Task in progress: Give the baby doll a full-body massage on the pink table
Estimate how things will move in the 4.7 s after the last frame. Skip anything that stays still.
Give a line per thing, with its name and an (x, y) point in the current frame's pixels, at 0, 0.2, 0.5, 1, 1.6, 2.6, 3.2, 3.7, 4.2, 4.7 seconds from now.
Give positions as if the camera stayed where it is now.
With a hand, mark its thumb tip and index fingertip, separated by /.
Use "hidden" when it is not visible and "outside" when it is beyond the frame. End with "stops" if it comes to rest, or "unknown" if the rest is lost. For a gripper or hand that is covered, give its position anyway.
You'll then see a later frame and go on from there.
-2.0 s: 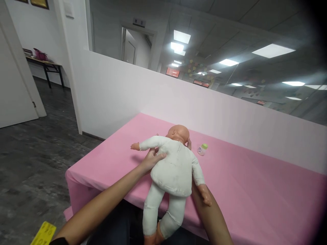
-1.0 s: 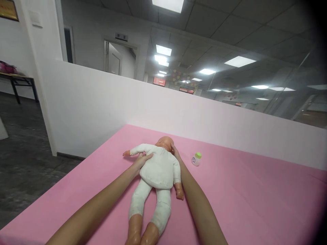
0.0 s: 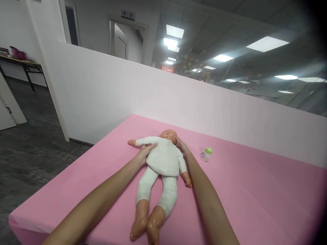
left hand: (159, 142)/(156, 140) (156, 140)/(156, 140) (146, 137)/(146, 139) (140, 137)/(136, 137) (143, 146)/(141, 146) (149, 176)/(148, 173) (154, 183)/(152, 168) (155, 164)/(144, 170) (148, 163)/(138, 166) (148, 164)/(137, 165)
right hand: (176, 137)/(173, 137) (176, 137)/(175, 137) (182, 149)/(183, 152) (186, 162)/(187, 160) (190, 161)/(190, 150) (185, 222)/(174, 208) (178, 219)/(173, 217) (177, 200)/(177, 207) (187, 167)/(197, 177) (184, 168)/(195, 176)

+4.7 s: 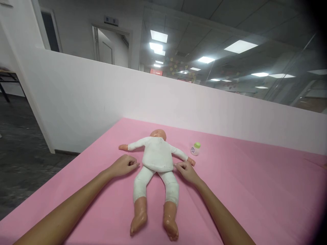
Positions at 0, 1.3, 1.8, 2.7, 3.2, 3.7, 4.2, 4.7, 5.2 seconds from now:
left hand: (139, 164)/(128, 166) (138, 157)/(130, 164) (161, 154)/(158, 143) (154, 157)/(155, 148) (156, 147)/(158, 143) (155, 151)/(158, 148) stops
right hand: (175, 164)/(185, 171) (175, 161)/(181, 171) (162, 152)/(159, 145) (161, 159)/(158, 152) (163, 152)/(161, 144) (158, 152)/(157, 148) (159, 152)/(160, 147) (159, 152)/(160, 150) (159, 153)/(160, 148)

